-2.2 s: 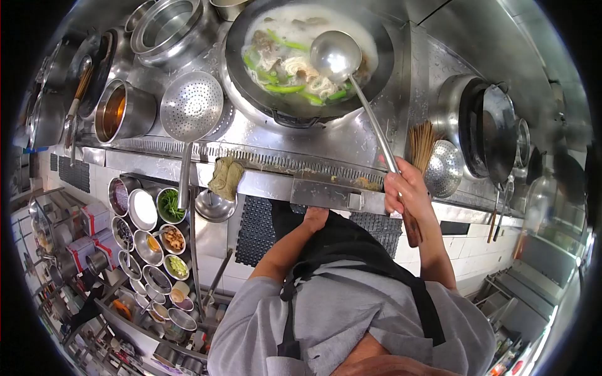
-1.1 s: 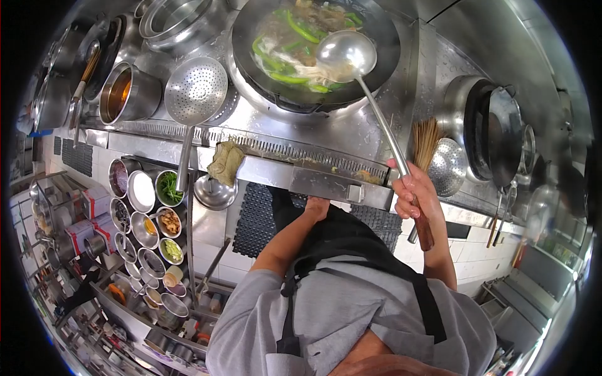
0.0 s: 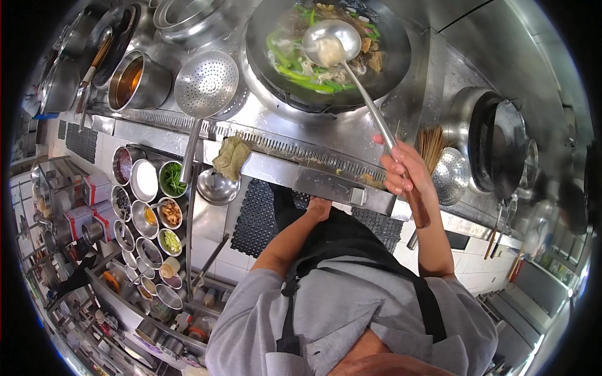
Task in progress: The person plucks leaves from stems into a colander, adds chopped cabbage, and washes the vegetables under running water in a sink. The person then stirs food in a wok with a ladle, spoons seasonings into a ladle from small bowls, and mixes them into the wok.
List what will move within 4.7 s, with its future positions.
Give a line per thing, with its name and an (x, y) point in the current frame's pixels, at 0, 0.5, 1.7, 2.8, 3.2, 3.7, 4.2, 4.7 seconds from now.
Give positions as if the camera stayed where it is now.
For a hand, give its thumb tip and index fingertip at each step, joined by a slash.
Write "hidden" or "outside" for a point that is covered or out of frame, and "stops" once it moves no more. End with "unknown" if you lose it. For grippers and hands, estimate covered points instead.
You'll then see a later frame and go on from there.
long steel ladle with wooden grip: (331, 43) (334, 53) (401, 145) (411, 145) (404, 90) (314, 73) (259, 80) (193, 93)
left hand: (326, 208)/(331, 191) (325, 207)/(332, 191) (310, 212)/(313, 196) (280, 208)/(280, 210) (273, 229)/(274, 231) (273, 231)/(273, 232) (270, 231)/(272, 232) (191, 207)/(188, 201)
right hand: (395, 147)/(376, 142) (389, 164)/(371, 155) (417, 249)/(411, 234) (429, 261)/(418, 247) (443, 229)/(426, 213) (398, 192)/(381, 177) (370, 199)/(347, 187) (262, 150)/(260, 129)

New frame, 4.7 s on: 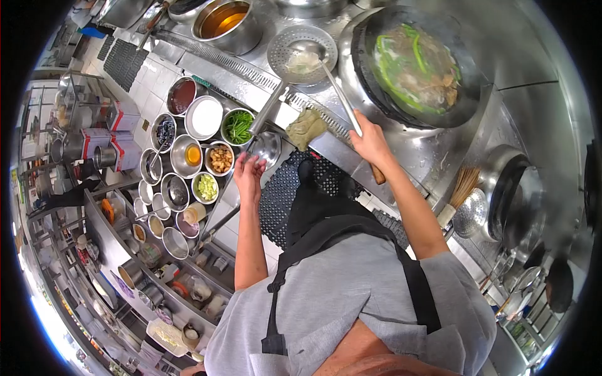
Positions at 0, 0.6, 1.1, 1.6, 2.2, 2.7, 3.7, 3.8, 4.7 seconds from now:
long steel ladle with wooden grip: (306, 56) (296, 46) (289, 51) (352, 17) outside outside outside outside (415, 39)
large perforated steel skimmer: (300, 55) (300, 55) (300, 55) (301, 47) (294, 46) (295, 32) (285, 49) (290, 53) (298, 49)
left hand: (250, 159)/(247, 153) (250, 122)/(260, 125) (235, 113)/(220, 115) (279, 112)/(279, 111) (268, 121)/(272, 110) (261, 93)/(265, 85) (262, 112)/(263, 110) (264, 115)/(264, 114) (301, 174)/(302, 161)
right hand: (351, 131)/(353, 113) (340, 127)/(345, 110) (323, 120)/(318, 117) (410, 165)/(391, 143) (413, 90)/(410, 71) outside (370, 110)/(373, 80) (380, 117)/(386, 88) (439, 139)/(444, 112)

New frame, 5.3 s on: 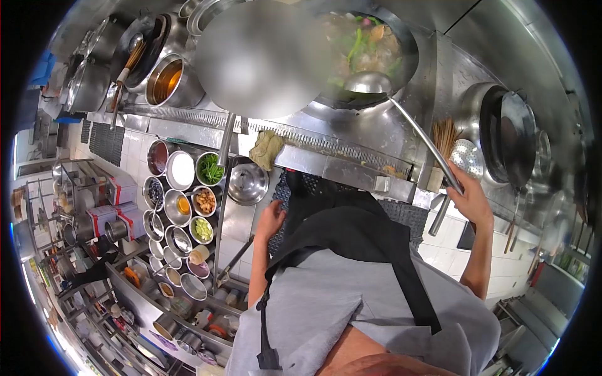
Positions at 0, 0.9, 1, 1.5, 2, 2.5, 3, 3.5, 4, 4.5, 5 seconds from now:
long steel ladle with wooden grip: (368, 85) (173, 99) (139, 148) (133, 243) (135, 252) (137, 253) (143, 261) (143, 260) (144, 265) stops
left hand: (284, 212)/(281, 202) (167, 277)/(167, 275) (162, 273)/(164, 271) (173, 273)/(171, 274) (151, 279)/(153, 279) (157, 279)/(160, 279) (155, 284)/(159, 284) (160, 282)/(164, 282) (147, 295)/(150, 294) (156, 281)/(159, 281) (151, 294)/(154, 292)
right hand: (449, 188)/(447, 158) (272, 178)/(265, 164) (224, 209)/(218, 195) (169, 279)/(174, 267) (161, 279)/(167, 268) (159, 278)/(165, 268) (164, 279)/(167, 272) stops

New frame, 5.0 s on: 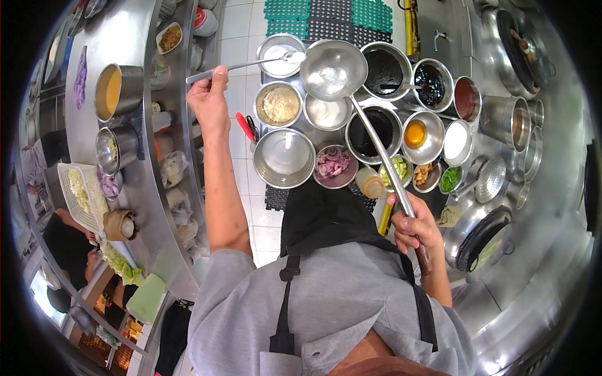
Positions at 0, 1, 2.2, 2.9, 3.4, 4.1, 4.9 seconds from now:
long steel ladle with wooden grip: (333, 70) (332, 72) (331, 92) (342, 107) (378, 115) (369, 103) (372, 104)
small long-handled seasoning spoon: (246, 65) (259, 66) (240, 118) (256, 106) (298, 67) (295, 61) (295, 62)
left hand: (222, 67)/(225, 70) (248, 65)/(245, 67) (222, 124)/(225, 125) (233, 110)/(235, 109) (288, 65)/(285, 65) (273, 58)/(273, 59) (271, 55)/(272, 62)
right hand: (403, 222)/(390, 201) (401, 222)/(388, 202) (405, 237)/(393, 216) (413, 249)/(401, 229) (422, 264)/(413, 243) (419, 252)/(408, 233) (414, 255)/(404, 236)

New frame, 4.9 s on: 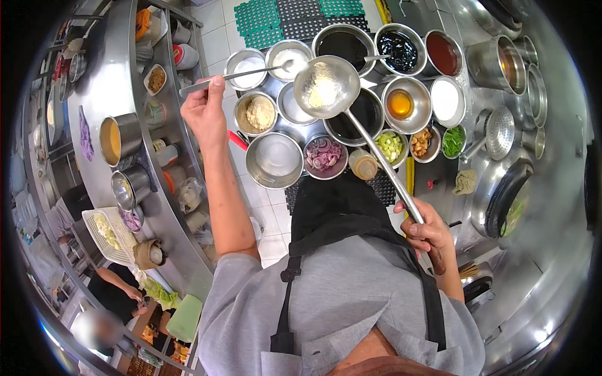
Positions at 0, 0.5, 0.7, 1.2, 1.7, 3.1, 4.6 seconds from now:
long steel ladle with wooden grip: (326, 86) (473, 132) (544, 205) (531, 237) (530, 238) (535, 242) (521, 234)
left hand: (217, 77)/(222, 81) (273, 105)/(238, 101) (385, 152)/(379, 135) (419, 239)/(425, 237) (419, 237)/(429, 233) (416, 234)/(425, 231) (380, 203)/(380, 192)
right hand: (411, 230)/(399, 211) (463, 285)/(454, 265) (484, 299)/(484, 282) (493, 267)/(500, 263) (491, 267)/(497, 263) (499, 270)/(502, 264) (482, 272)/(489, 266)

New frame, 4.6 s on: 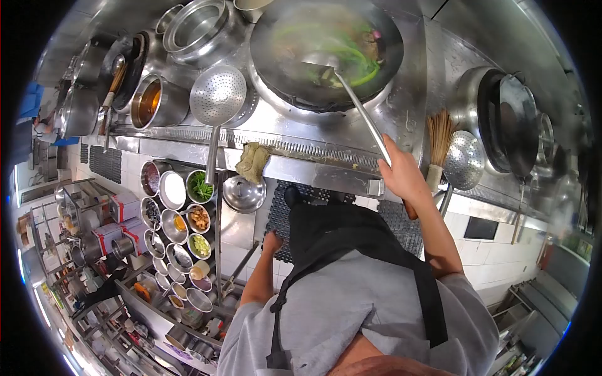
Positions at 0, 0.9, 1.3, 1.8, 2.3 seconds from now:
long steel ladle with wooden grip: (320, 60) (333, 44) (351, 12) (304, 26) (346, 38)
left hand: (281, 238)/(275, 231) (270, 218)/(267, 215) (277, 231)/(276, 231) (284, 229)/(280, 225) (321, 208)/(322, 195)
right hand: (382, 160)/(385, 135) (381, 165)/(373, 147) (395, 122)/(391, 106) (358, 120)/(352, 104) (403, 160)/(401, 132)

